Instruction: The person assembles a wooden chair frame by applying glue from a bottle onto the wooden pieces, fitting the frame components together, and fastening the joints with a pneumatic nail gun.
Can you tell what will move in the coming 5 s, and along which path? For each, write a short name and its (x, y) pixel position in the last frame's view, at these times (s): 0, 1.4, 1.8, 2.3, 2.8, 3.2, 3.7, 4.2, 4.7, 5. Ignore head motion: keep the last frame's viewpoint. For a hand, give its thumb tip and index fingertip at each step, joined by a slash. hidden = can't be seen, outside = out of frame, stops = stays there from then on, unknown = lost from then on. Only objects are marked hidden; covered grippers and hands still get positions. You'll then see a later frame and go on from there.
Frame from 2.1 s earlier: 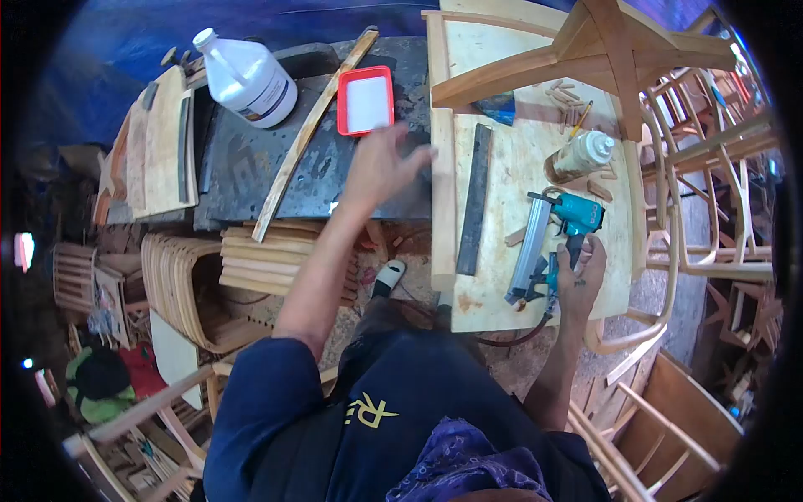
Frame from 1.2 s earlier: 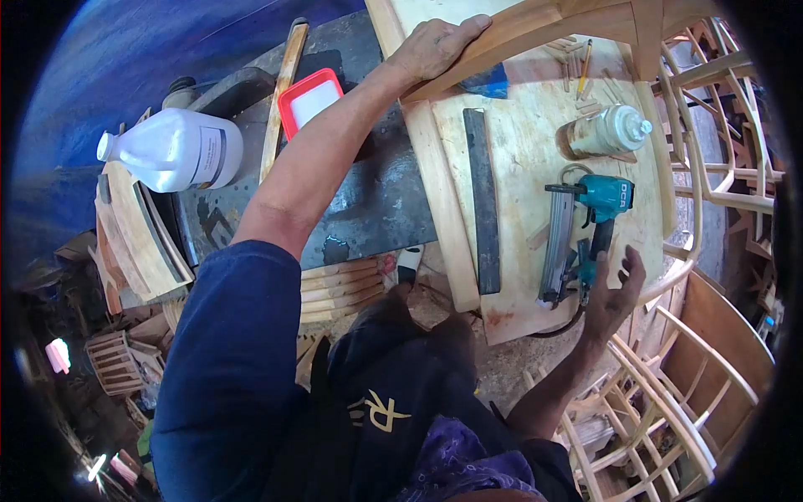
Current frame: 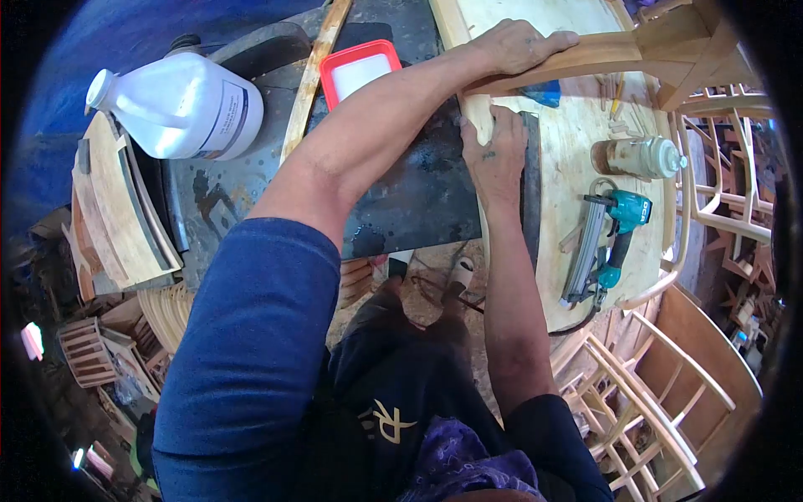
teal pneumatic nail gun: (614, 228) (616, 227) (622, 256) (527, 158) (519, 148) (516, 147) (530, 163) (515, 156) stops
left hand: (550, 47)/(568, 40) (566, 44)/(534, 58) (545, 48)/(550, 44) (560, 46)/(540, 59) (571, 48)/(532, 65) stops
right hand: (472, 124)/(494, 108) (614, 249)/(621, 244) (625, 273)/(611, 267) (511, 165)/(508, 152) (498, 151)/(498, 141) (492, 152)/(493, 141) (514, 170)/(506, 152) (495, 159)/(492, 145) (501, 157)/(491, 144) (501, 161)/(489, 146)

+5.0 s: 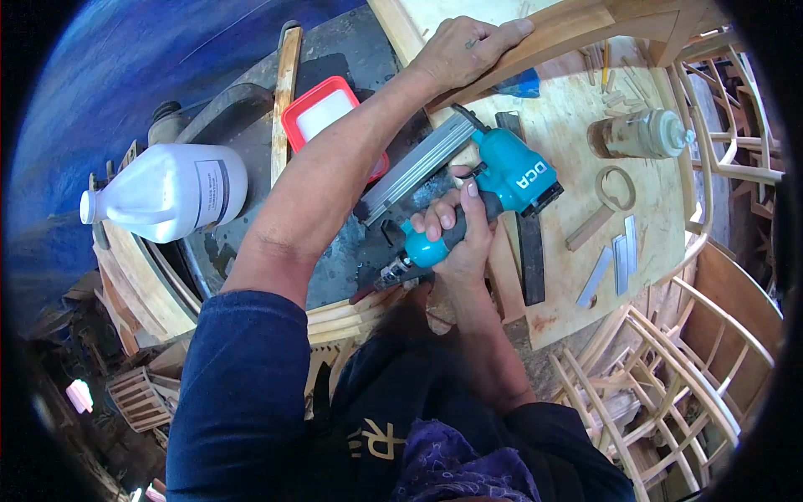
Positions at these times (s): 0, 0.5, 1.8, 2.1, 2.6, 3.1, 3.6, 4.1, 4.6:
teal pneumatic nail gun: (483, 177) (478, 184) (568, 312) (621, 379) (669, 405) (715, 403) hidden hidden (730, 186)
left hand: (523, 31)/(491, 62) (519, 31)/(493, 59) (485, 44)/(502, 18) (495, 22)/(491, 7) (551, 178)/(535, 126) (618, 333)/(629, 314) (684, 284)/(690, 258) (726, 163)/(728, 142) (664, 69)/(654, 42)
right hand: (473, 187)/(459, 171) (462, 198)/(450, 179) (536, 345)/(544, 308) (595, 394)/(609, 373) (664, 404)/(667, 397) (713, 397)/(716, 391) (761, 318)/(763, 315) (758, 217)/(765, 207) (728, 202)/(733, 173)

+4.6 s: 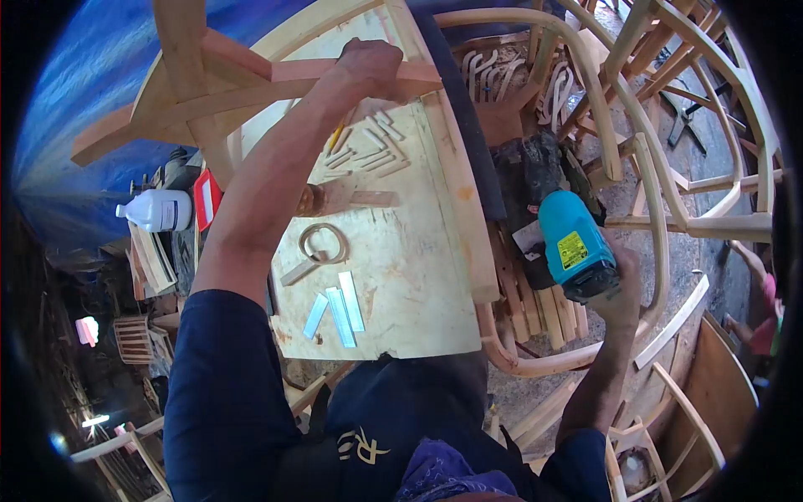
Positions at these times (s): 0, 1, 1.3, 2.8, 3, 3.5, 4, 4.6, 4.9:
teal pneumatic nail gun: (577, 248) (588, 188) (526, 153) (648, 391) hidden (523, 144) (473, 127) (469, 117) (469, 117)
right hand: (569, 278)/(589, 223) (574, 214)/(586, 184) (522, 178)/(531, 156) (651, 405)/(651, 377) unknown

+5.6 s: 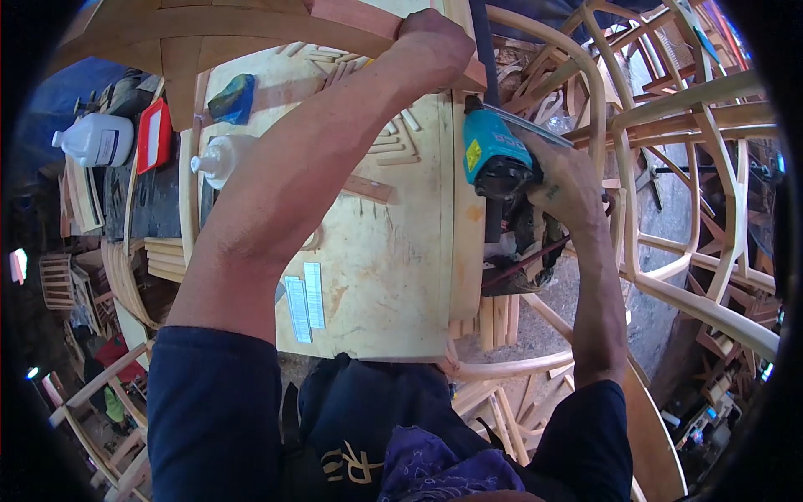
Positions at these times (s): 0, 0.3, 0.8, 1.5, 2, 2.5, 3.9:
teal pneumatic nail gun: (506, 152) (498, 144) (493, 142) (662, 71) (553, 30) (519, 22) (515, 18)
right hand: (533, 181)/(518, 134) (525, 165)/(513, 125) (513, 167)/(509, 131) (647, 103)/(678, 79) (550, 46)/(560, 18) (528, 36)/(538, 9) (521, 24)/(534, 4)

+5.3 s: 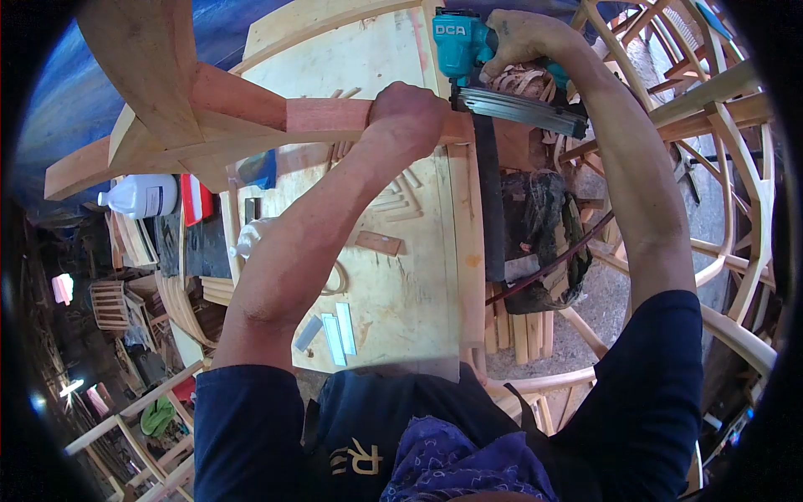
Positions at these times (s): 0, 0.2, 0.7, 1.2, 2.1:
teal pneumatic nail gun: (484, 67) (482, 66) (477, 62) (473, 63) (601, 317)
left hand: (416, 132)/(421, 124) (415, 132)/(422, 124) (416, 130)/(421, 125) (415, 130)/(421, 123) (438, 155)/(453, 113)
right hand: (493, 77)/(497, 41) (488, 79)/(511, 55) (484, 76)/(511, 57) (488, 77)/(509, 56) (602, 318)/(611, 310)

